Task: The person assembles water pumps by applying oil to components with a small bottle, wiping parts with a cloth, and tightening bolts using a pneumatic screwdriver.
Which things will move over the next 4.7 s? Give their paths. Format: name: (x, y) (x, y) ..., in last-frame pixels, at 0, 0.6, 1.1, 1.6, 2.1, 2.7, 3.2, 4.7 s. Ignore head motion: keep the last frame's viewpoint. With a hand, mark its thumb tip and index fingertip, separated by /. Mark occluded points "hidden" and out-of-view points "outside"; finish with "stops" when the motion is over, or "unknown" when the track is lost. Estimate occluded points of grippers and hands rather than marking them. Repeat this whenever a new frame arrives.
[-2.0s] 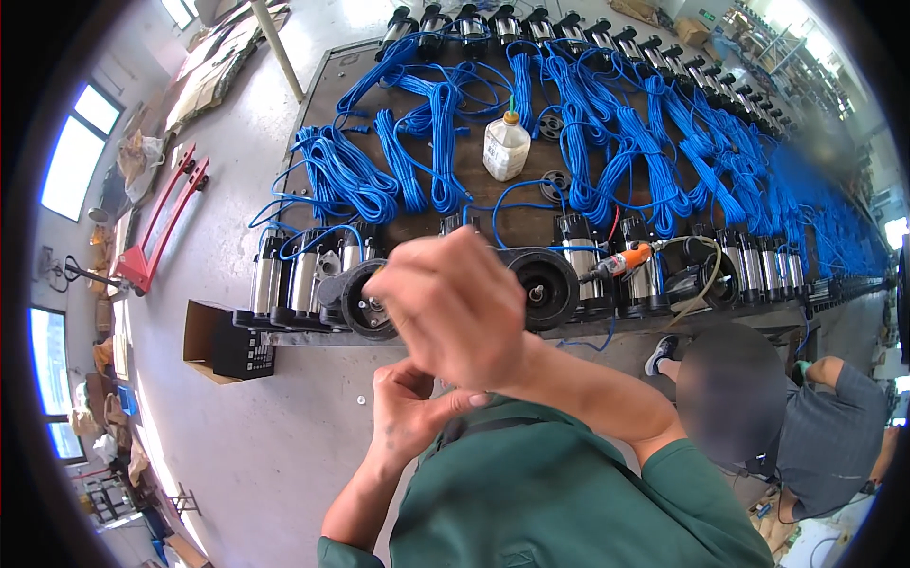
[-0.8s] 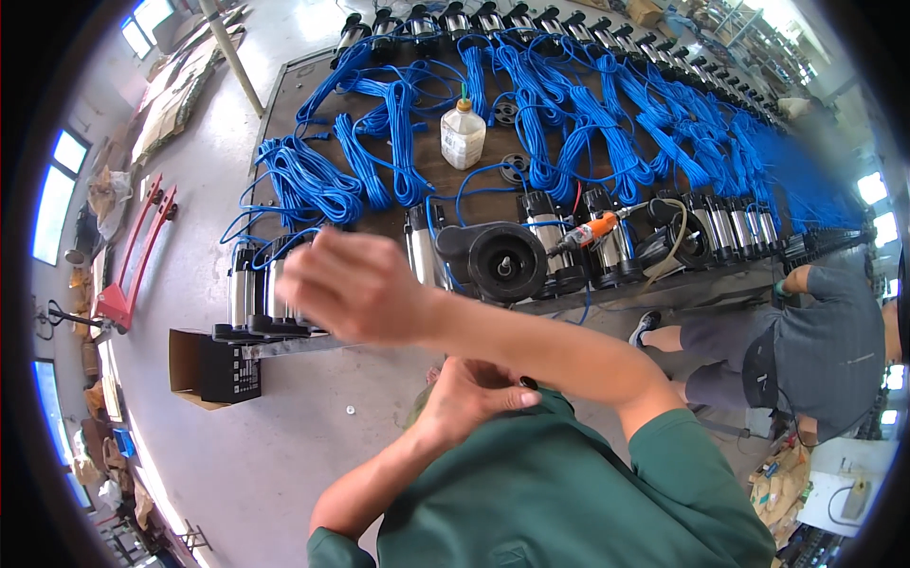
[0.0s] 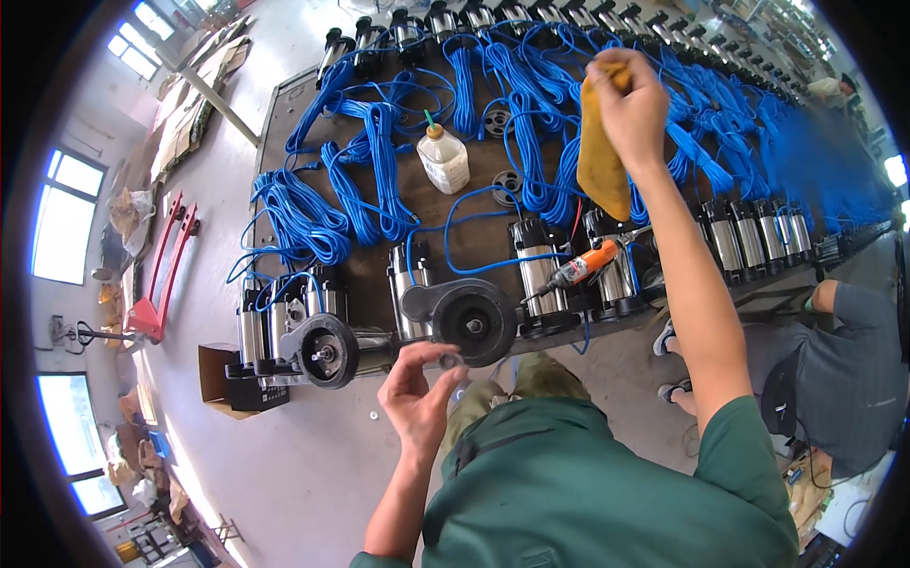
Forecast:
yellow cloth: (603, 153) (549, 205) (558, 191) stops
plastic oil bottle with green nozzle: (444, 159) (444, 159) (444, 159) (442, 157) (446, 156) (573, 303) (569, 327) (573, 311)
small seal ring: (448, 362) (468, 329) (471, 328) (473, 327) (474, 329) (479, 325) (478, 325) (469, 328)
left hand: (463, 370)/(444, 352) (473, 341)/(459, 328) (476, 343)/(463, 327) (477, 343)/(466, 329) (479, 339)/(470, 324) (483, 335)/(476, 321) (475, 342)/(468, 312) (421, 335)/(417, 307)
right hand: (591, 68)/(599, 61) (543, 158)/(551, 128) (453, 184)/(480, 145) (436, 182)/(477, 147) (438, 168)/(466, 142) (603, 328)/(589, 265) (606, 346)/(582, 291) (607, 330)/(583, 275)

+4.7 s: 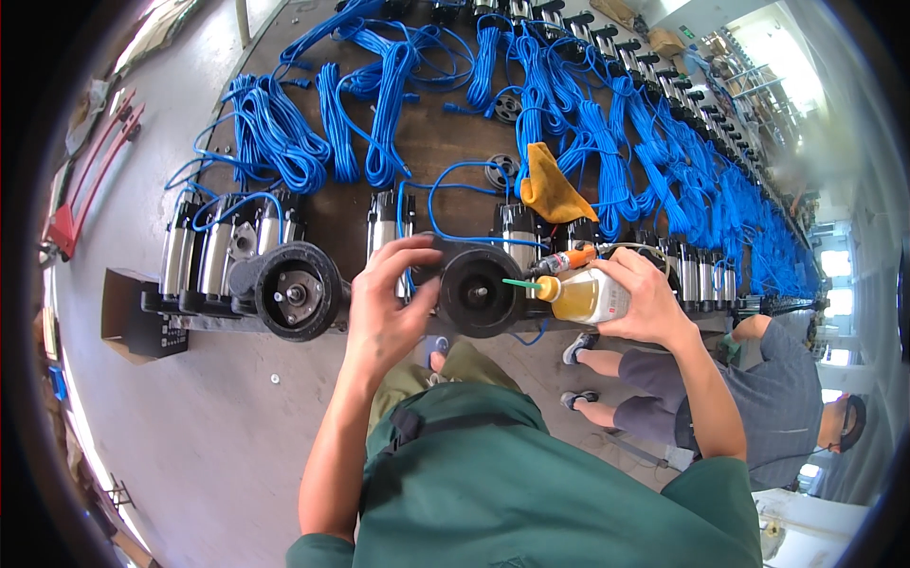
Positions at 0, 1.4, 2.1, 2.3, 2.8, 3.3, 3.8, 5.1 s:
plastic oil bottle with green nozzle: (587, 297) (470, 117) stops
orange pneumatic screwdriver: (569, 260) (569, 260) (578, 249) (619, 248) (656, 295) (643, 331) (699, 332) (614, 214)
grey metal cover plate: (243, 240) (243, 246) (415, 277) (462, 288) (479, 292) (472, 289) stops
left hand: (431, 288)/(435, 256) (235, 268)/(247, 226) (414, 302)/(430, 242) (453, 316)/(472, 259) (466, 316)/(489, 265) (460, 311)/(477, 261) (467, 314)/(466, 267) (476, 315)/(450, 278)
right hand: (604, 321)/(597, 268) (615, 270)/(612, 269) (561, 241)/(565, 246) (610, 231)/(609, 227) (684, 291)/(651, 267) (689, 330)/(659, 297) (718, 331)/(710, 285) (565, 228)/(557, 176)

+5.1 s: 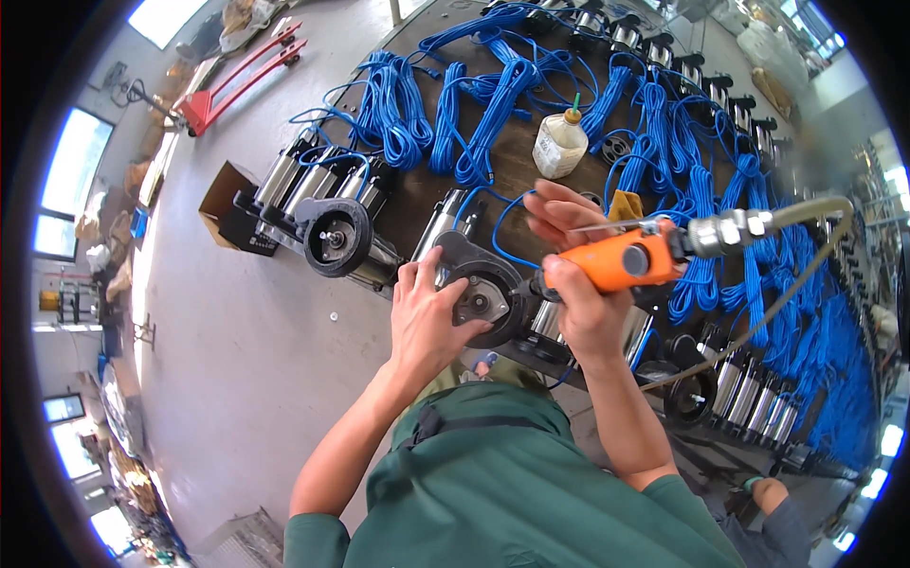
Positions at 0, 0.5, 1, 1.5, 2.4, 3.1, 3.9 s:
orange pneumatic screwdriver: (614, 264) (571, 244) (558, 240) (547, 240) (541, 210) (509, 193) (573, 253)
right hand: (551, 261)/(554, 203) (505, 253)/(504, 209) (498, 254)/(493, 222) (489, 259)/(484, 228) (479, 231)/(478, 201) (458, 228)/(449, 209) (502, 276)/(501, 242)

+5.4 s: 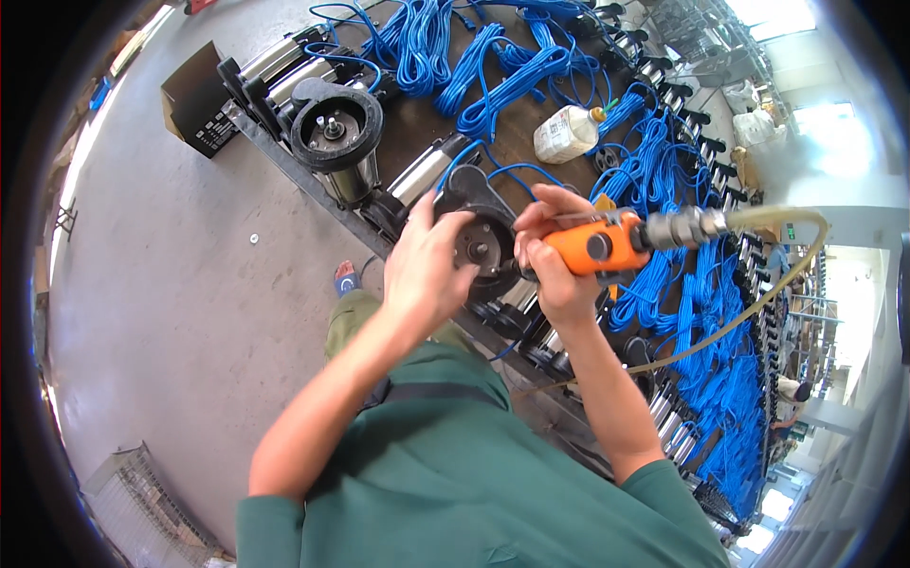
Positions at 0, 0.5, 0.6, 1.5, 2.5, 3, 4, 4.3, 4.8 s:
orange pneumatic screwdriver: (591, 246) (570, 213) (568, 212) (531, 222) (581, 205) (600, 249) (579, 281) (600, 240) (584, 243)
left hand: (465, 269)/(454, 216) (461, 269)/(438, 242) (460, 269)/(438, 242) (463, 270)/(438, 254) (456, 259)/(434, 243) (453, 258)/(432, 243) (463, 260)/(434, 247) (466, 259)/(435, 243) (461, 262)/(433, 250)
right hand: (528, 241)/(540, 190) (500, 213)/(503, 172) (498, 213)/(501, 173) (461, 233)/(462, 197) (519, 198)/(530, 164) (531, 239)/(546, 186) (517, 271)/(534, 219) (535, 230)/(551, 181) (515, 233)/(531, 190)

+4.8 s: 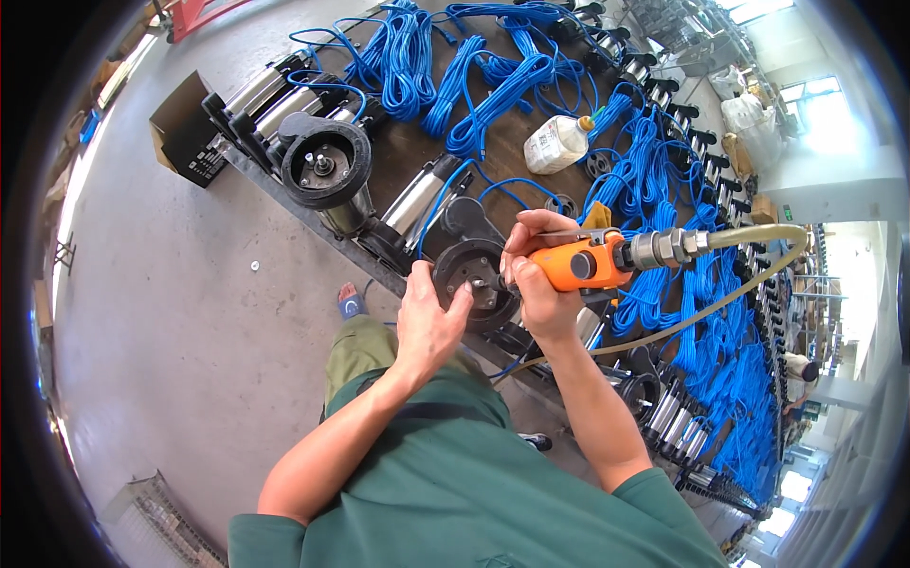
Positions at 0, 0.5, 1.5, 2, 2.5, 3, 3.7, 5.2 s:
orange pneumatic screwdriver: (580, 264) (580, 266) (587, 293) (558, 278) (597, 312) (570, 304) (575, 255) (625, 493)
steel water pump with black round housing: (476, 281) (476, 281) (476, 281) (476, 281) (476, 281) (476, 281) (476, 281) (505, 341)
left hand: (462, 285)/(433, 275) (463, 283)/(434, 273) (467, 300)/(443, 268) (466, 302)/(440, 267) (462, 300)/(439, 268) (460, 300)/(437, 268) (467, 298)/(437, 271) (503, 280)/(474, 271)
right hand: (512, 259)/(525, 215) (513, 262)/(526, 217) (505, 279)/(520, 223) (495, 271)/(508, 211) (522, 297)/(538, 238) (506, 291)/(515, 238) (514, 256)/(519, 197) (610, 454)/(647, 439)

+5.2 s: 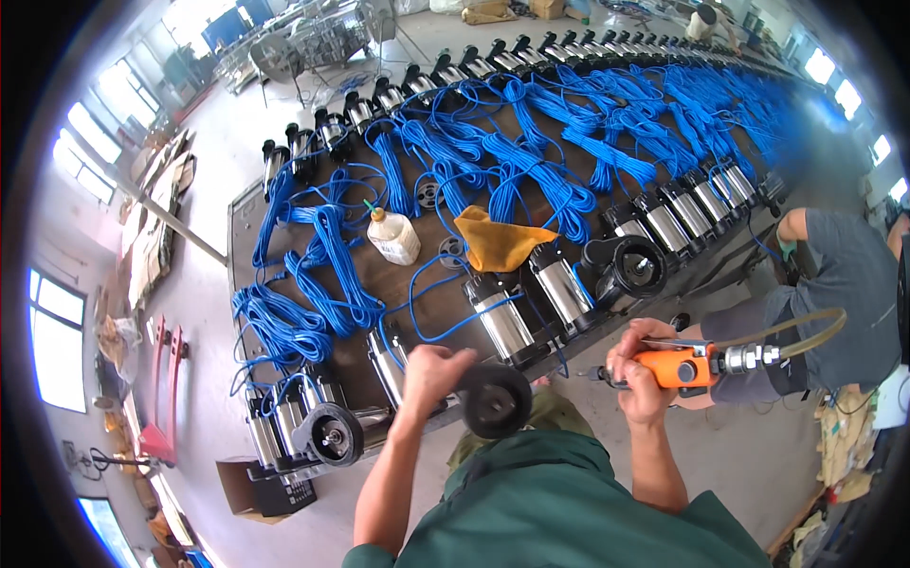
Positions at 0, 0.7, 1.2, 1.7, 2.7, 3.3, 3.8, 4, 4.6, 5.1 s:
orange pneumatic screwdriver: (674, 368) (772, 310) (730, 212) (774, 258) hidden (756, 360) (749, 382) (758, 384) (768, 282) (745, 272)
steel water pump with black round housing: (492, 398) outside outside outside (661, 131) (679, 134) stops
bundled blue power cable: (452, 196) (452, 196) (452, 196) (452, 196) (452, 196) (452, 196) (445, 219) (424, 189) (582, 121) (582, 121)
right hand: (629, 364)/(638, 321) (745, 296)/(753, 266) (706, 197)/(710, 170) (750, 246)/(753, 216) (724, 375)/(731, 367) (739, 352)/(734, 352) (730, 373)/(738, 355) (740, 375)/(749, 357) (741, 273)/(743, 250) (723, 269)/(701, 258)

